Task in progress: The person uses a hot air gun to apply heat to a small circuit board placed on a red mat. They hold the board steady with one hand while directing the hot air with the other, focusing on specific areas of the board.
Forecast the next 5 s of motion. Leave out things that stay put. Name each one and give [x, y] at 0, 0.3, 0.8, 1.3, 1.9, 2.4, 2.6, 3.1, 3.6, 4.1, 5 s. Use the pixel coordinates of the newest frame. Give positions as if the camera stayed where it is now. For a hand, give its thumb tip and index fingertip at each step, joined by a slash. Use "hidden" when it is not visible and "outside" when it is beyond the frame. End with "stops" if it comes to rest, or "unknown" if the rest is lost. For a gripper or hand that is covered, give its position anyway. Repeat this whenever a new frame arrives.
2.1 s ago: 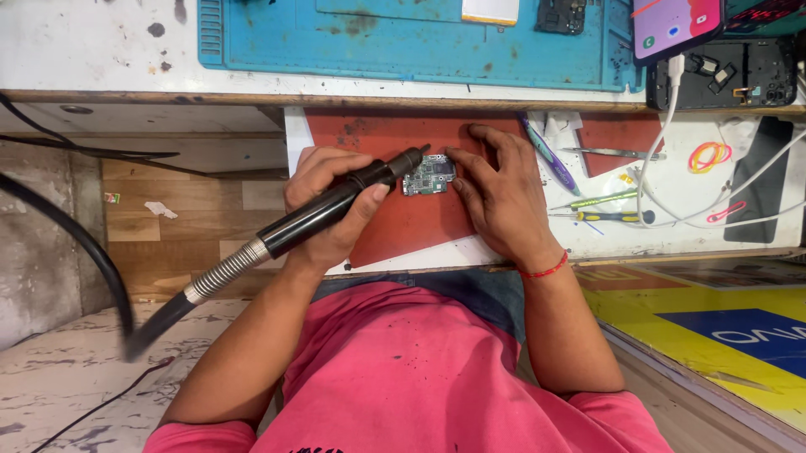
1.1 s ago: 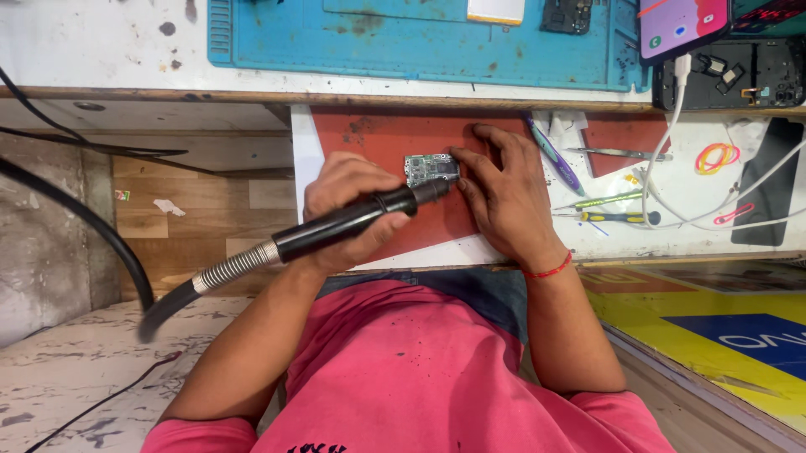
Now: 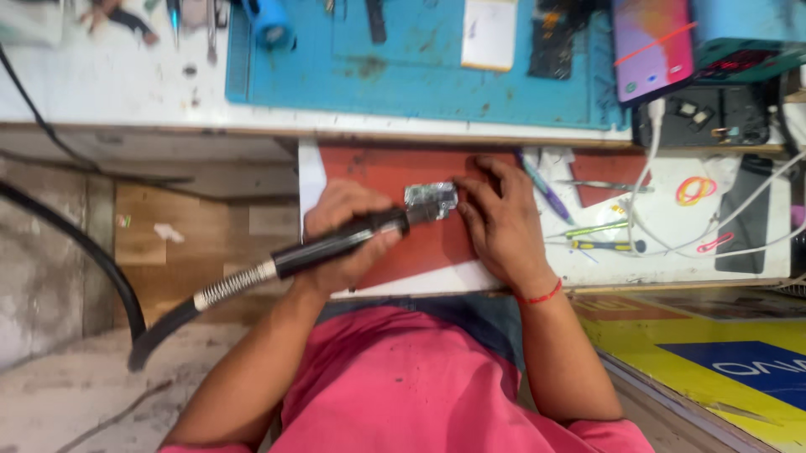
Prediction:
black hot air gun: [340, 243] [342, 246] [334, 238] [340, 236] [348, 247] [345, 244] [350, 245] [344, 243] [321, 258] [320, 255] [328, 250]
left hand: [400, 231]/[386, 203] [398, 228]/[387, 204] [387, 217]/[374, 195] [396, 220]/[385, 197] [402, 235]/[391, 206] [401, 230]/[391, 203] [406, 234]/[393, 206] [403, 229]/[390, 201] [374, 241]/[355, 212] [382, 259]/[367, 221] [384, 249]/[371, 218]

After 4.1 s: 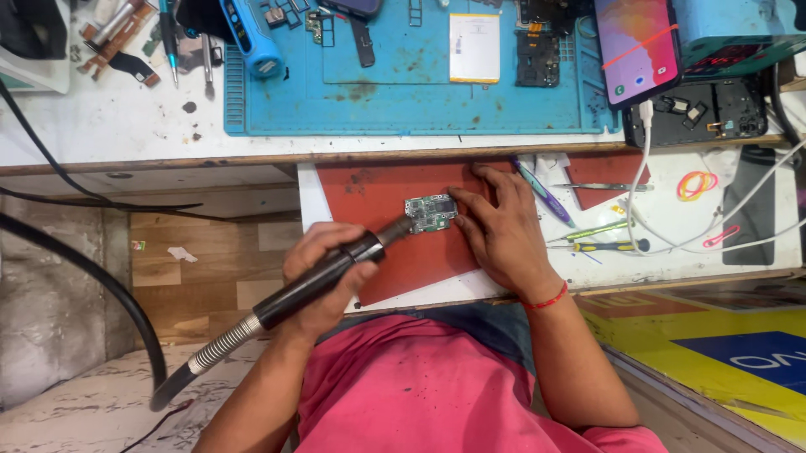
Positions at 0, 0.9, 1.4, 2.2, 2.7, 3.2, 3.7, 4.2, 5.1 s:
black hot air gun: [320, 279] [327, 275] [332, 273] [340, 261] [324, 261] [331, 262] [335, 253] [322, 250] [322, 247]
left hand: [381, 279]/[364, 243] [382, 271]/[368, 239] [390, 266]/[370, 232] [391, 249]/[380, 222] [379, 243]/[370, 216] [386, 248]/[376, 218] [390, 245]/[378, 217] [376, 241]/[370, 211] [371, 227]/[359, 206]
right hand: [458, 218]/[452, 188] [458, 221]/[452, 191] [455, 224]/[449, 194] [452, 227]/[450, 197] [448, 230]/[448, 197] [450, 228]/[448, 196] [453, 227]/[452, 196] stops

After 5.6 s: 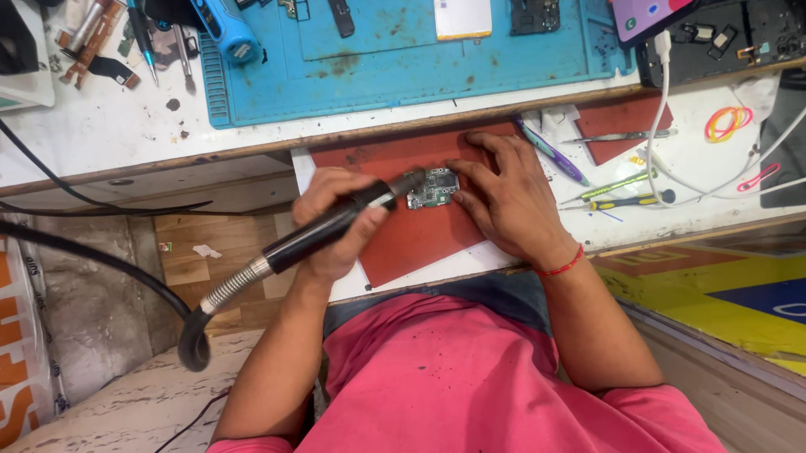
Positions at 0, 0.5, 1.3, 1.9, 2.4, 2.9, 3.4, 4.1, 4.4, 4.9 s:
black hot air gun: [330, 225] [334, 232] [336, 234] [317, 224] [317, 227] [321, 227] [319, 221] [324, 225] [331, 237] [335, 243]
left hand: [386, 207]/[374, 183] [392, 223]/[379, 191] [395, 227]/[378, 196] [367, 199]/[350, 173] [371, 202]/[352, 176] [377, 205]/[362, 182] [375, 201]/[362, 179] [382, 209]/[362, 184] [393, 231]/[381, 201] [396, 243]/[381, 208]
right hand: [456, 196]/[451, 164] [456, 191]/[449, 159] [459, 179]/[454, 151] stops

